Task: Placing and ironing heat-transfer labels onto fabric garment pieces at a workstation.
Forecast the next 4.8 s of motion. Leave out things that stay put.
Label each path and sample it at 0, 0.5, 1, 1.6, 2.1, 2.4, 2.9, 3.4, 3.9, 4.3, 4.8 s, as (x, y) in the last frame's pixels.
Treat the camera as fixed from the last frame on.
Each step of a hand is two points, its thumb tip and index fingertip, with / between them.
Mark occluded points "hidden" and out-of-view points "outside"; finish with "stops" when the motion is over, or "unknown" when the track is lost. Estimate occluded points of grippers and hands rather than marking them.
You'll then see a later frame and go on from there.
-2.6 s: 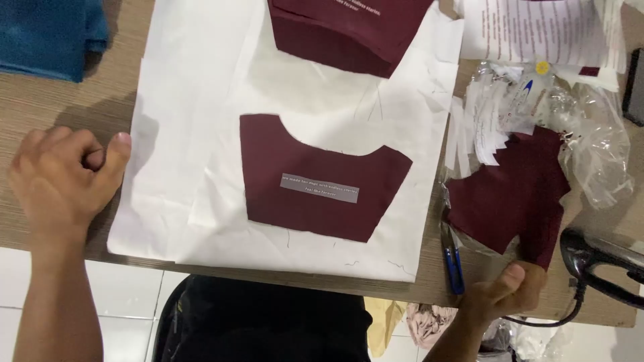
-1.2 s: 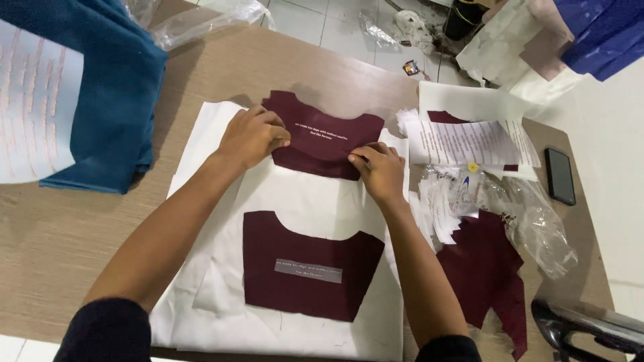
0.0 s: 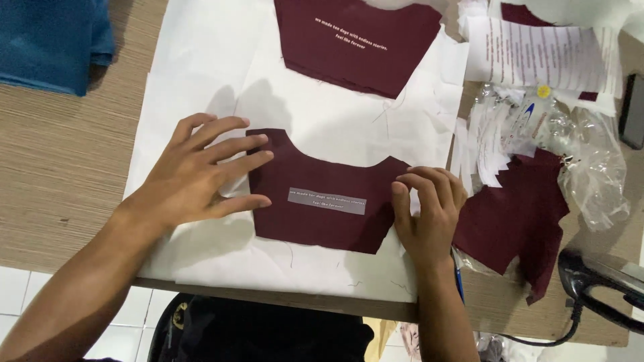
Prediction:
translucent heat-transfer label strip: (326, 201) (326, 201) (326, 201) (326, 201) (326, 201) (326, 201) (326, 201) (291, 196) (294, 195) (328, 202) (380, 217)
left hand: (271, 201)/(271, 158) (273, 212)/(274, 176) (269, 212)/(272, 176) (263, 217)/(271, 178) (267, 214)/(274, 177) (264, 216)/(272, 177) stops
right hand: (395, 183)/(398, 181) (283, 268)/(298, 199) (302, 253)/(325, 192) (402, 275)/(419, 239) unknown

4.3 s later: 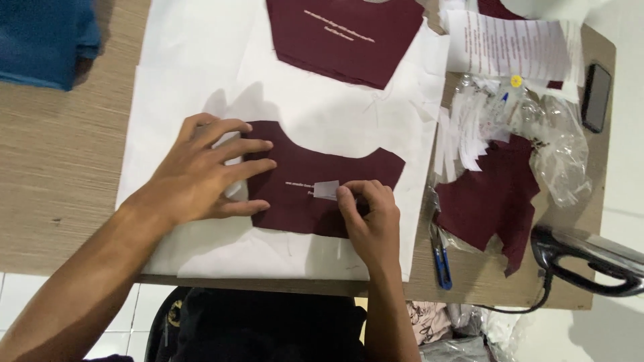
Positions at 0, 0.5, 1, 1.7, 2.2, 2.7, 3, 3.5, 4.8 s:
translucent heat-transfer label strip: (327, 190) (377, 203) hidden hidden hidden hidden hidden hidden hidden
black and silver clothes iron: (592, 259) (592, 259) (592, 259) (592, 259) (601, 262) (618, 255) (376, 199) (317, 193) (608, 283)
left hand: (270, 206)/(273, 164) (269, 203)/(273, 163) (272, 210)/(274, 167) (274, 213)/(279, 170) (270, 209)/(278, 153) (273, 200)/(274, 145) (248, 180)/(235, 122) (224, 175)/(213, 124) (232, 166)/(213, 99)
right hand: (341, 190)/(340, 197) (408, 212)/(403, 217) (350, 237)/(373, 189) (433, 252)/(439, 246) (608, 287)/(620, 294) outside (378, 192)/(404, 198) (307, 185)/(344, 183) outside

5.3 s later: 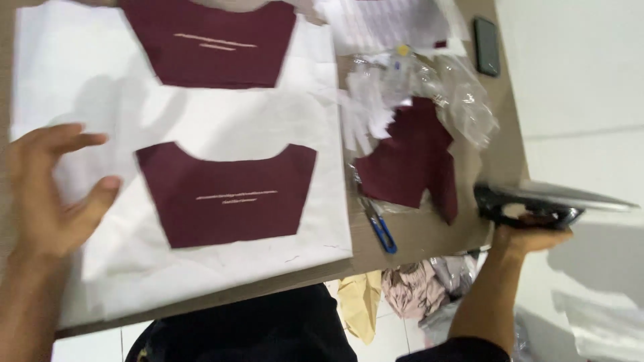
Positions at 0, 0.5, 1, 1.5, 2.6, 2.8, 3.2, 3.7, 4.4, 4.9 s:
maroon fabric piece with printed text: (233, 197) (233, 197) (234, 194) (219, 51) (214, 39) stops
plain maroon fabric piece: (406, 156) (406, 156) (406, 156) (406, 156) (406, 156) (406, 150) (406, 151) (409, 147) (407, 152) (393, 144)
right hand: (568, 227)/(556, 189) (596, 258)/(563, 248) (293, 152)/(301, 138) (285, 15)/(293, 15) (387, 181)/(394, 177) (388, 187)/(390, 185) (396, 181)/(395, 183) (384, 176)/(382, 180) (414, 163)/(409, 170) (392, 148)/(387, 158)

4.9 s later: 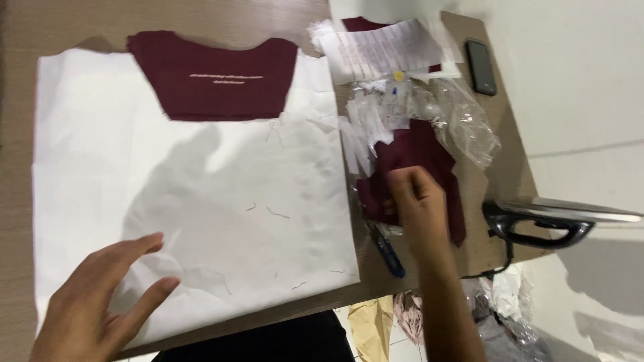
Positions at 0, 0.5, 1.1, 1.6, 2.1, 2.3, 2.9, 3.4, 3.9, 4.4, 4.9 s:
plain maroon fabric piece: (394, 173) (255, 250) (244, 243) (237, 235) (239, 231) stops
left hand: (170, 288)/(162, 239) (161, 268)/(144, 234) (206, 251)/(178, 222) (210, 273)/(192, 234) (207, 265)/(189, 231) (206, 263)/(188, 229) (201, 255)/(183, 221) (206, 259)/(186, 224) (180, 268)/(150, 224) (144, 284)/(103, 251) (158, 277)/(120, 237)
right hand: (393, 177)/(389, 187) (312, 223)/(310, 215) (286, 255)/(287, 230) (289, 247)/(293, 223) (292, 238)/(295, 216) (292, 237)/(296, 215) (292, 234)/(294, 213) (291, 235)/(294, 213) (357, 174)/(362, 164) (389, 144)/(391, 138) (399, 138)/(401, 127)

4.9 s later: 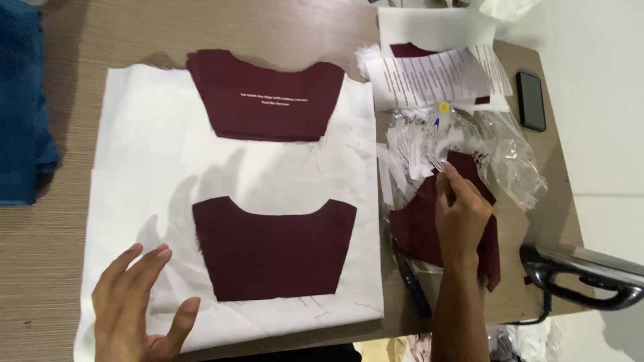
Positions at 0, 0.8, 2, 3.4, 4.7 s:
translucent heat-transfer label strip: (433, 161) (424, 183) (273, 303) (271, 249) (274, 246)
left hand: (195, 297)/(165, 255) (201, 298)/(171, 252) (249, 308)/(256, 301) (271, 294)/(244, 255) (264, 292)/(245, 254)
right hand: (441, 176)/(445, 166) (454, 184)/(454, 184) (310, 304)/(308, 296) (302, 253)/(301, 240) (294, 271)/(301, 249)

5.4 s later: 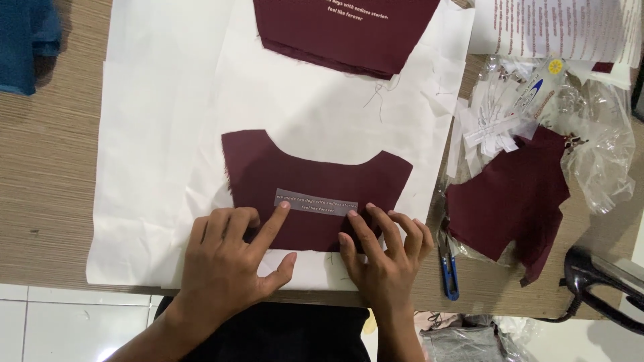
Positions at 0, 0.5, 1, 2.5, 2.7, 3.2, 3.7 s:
left hand: (293, 249)/(284, 206) (292, 251)/(284, 206) (276, 246)/(286, 205) (270, 243)/(285, 205) (270, 243)/(285, 206) (269, 234)/(284, 205) (267, 234)/(284, 204)

